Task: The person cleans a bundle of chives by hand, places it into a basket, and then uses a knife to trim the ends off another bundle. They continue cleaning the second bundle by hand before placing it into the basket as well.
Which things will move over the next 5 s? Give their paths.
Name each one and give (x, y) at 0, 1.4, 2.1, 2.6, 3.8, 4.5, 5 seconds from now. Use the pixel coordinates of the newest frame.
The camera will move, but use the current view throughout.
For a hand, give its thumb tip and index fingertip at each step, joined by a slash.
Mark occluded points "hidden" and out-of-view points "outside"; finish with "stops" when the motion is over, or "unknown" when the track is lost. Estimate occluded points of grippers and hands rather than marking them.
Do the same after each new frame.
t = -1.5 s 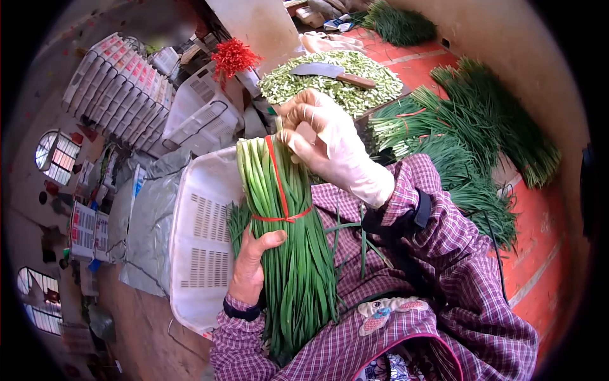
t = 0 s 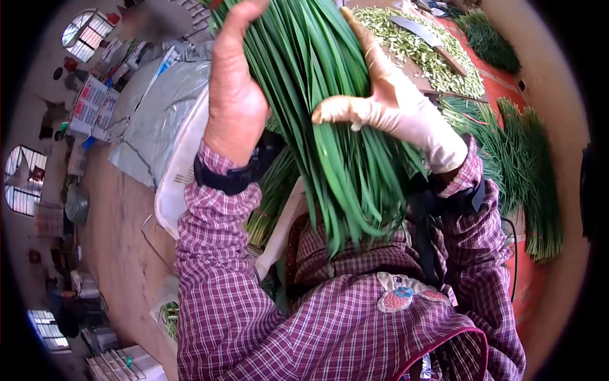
tied bundle of green chives: (319, 100) (243, 159) (254, 163) (255, 142) stops
left hand: outside (223, 165)/(230, 167) (236, 176)/(227, 175) (257, 142)/(253, 141) (300, 98)/(303, 93) (268, 134)/(266, 134) (286, 80)/(289, 79)
right hand: (324, 97)/(343, 8) (411, 70)/(401, 52) (504, 129)/(505, 119) (486, 144)/(484, 137) (474, 144)/(473, 135) stops

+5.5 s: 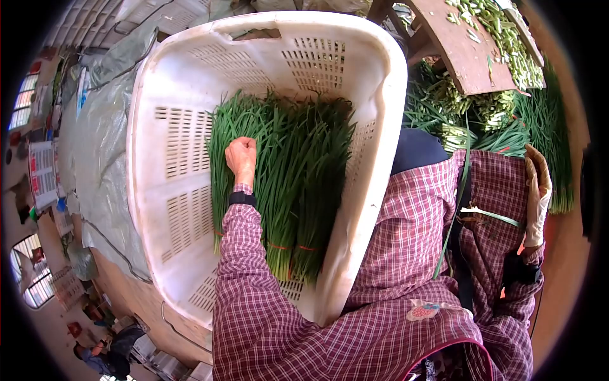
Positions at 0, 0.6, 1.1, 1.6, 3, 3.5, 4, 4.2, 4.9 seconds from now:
tied bundle of green chives: hidden hidden hidden hidden (505, 158) (505, 158) (505, 158) (505, 158) (570, 213)
left hand: (252, 138)/(250, 139) (257, 138)/(254, 140) (243, 96)/(240, 95) (247, 113)/(245, 114) (260, 65)/(251, 54) (396, 153)/(378, 114) (510, 261)/(520, 239) (516, 271)/(524, 254) (545, 237)/(549, 226)
right hand: (531, 163)/(531, 146) (531, 165)/(530, 145) (529, 162)/(528, 146) (529, 164)/(528, 145) (517, 134)/(530, 102) (522, 125)/(533, 103) (500, 174)/(510, 146) (479, 165)/(475, 139) unknown

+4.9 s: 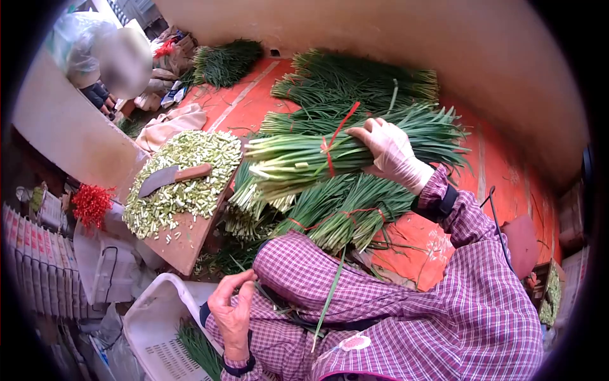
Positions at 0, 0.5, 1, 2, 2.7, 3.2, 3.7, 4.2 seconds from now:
tied bundle of green chives: (352, 152) (88, 243) (113, 302) (149, 284) (149, 283) (148, 281) (147, 284) (149, 287)
wooden-handled knife: (174, 175) (170, 178) (167, 181) (175, 198) (182, 202) (189, 205) (184, 209) (186, 212)
left hand: (250, 282)/(249, 272) (48, 240)/(28, 221) (127, 293)/(85, 261) (176, 235)/(150, 219) (177, 235)/(152, 220) (177, 233)/(152, 219) (176, 233)/(154, 223) (176, 232)/(156, 223)
right hand: (366, 161)/(351, 129) (132, 288)/(99, 207) (171, 189)/(168, 180) (195, 222)/(192, 209) (199, 224)/(201, 217) (198, 222)/(202, 212) (194, 227)/(201, 220) (194, 226)/(199, 218)

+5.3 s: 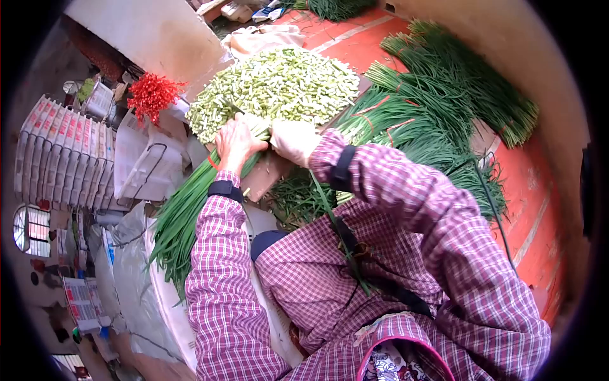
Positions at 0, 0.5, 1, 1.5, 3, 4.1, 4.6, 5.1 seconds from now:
tied bundle of green chives: (202, 186) (222, 198) (162, 229) (230, 223) (181, 231) (186, 313) (176, 335) (187, 334)
wooden-handled knife: (259, 128) (285, 120) (237, 125) (261, 119) (250, 129) stops
single chive stalk: hidden hidden hidden hidden hidden (264, 355) (249, 370) (265, 347)
left hand: (263, 141)/(240, 122) (234, 142)/(221, 121) (140, 189)/(115, 157) (251, 175)/(246, 149) (152, 205)/(141, 178) (165, 329)/(169, 287) (166, 352)/(156, 316) (178, 358)/(166, 320)
right hand: (278, 137)/(283, 137) (296, 125)/(298, 120) (246, 141)/(244, 123) (289, 123)/(293, 115) (248, 177)/(257, 204) (257, 332)/(250, 316) (269, 343)/(268, 325) (300, 329)/(312, 317)

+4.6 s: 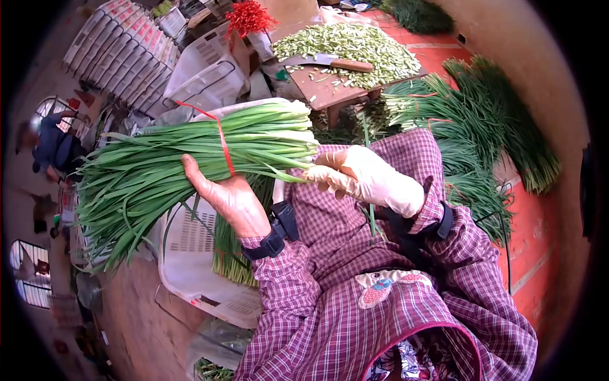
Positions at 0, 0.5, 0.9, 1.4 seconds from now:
tied bundle of green chives: (200, 157) (217, 153) (201, 163) (198, 166)
single chive stalk: (281, 175) (295, 182) (410, 188) (439, 195)
left hand: (184, 156)/(189, 139) (198, 159)/(198, 143) (179, 170)/(181, 156) (171, 176)/(176, 160)
right hand: (306, 171)/(303, 173) (332, 186)/(342, 190) (446, 196)/(453, 189) (298, 181)/(319, 173)

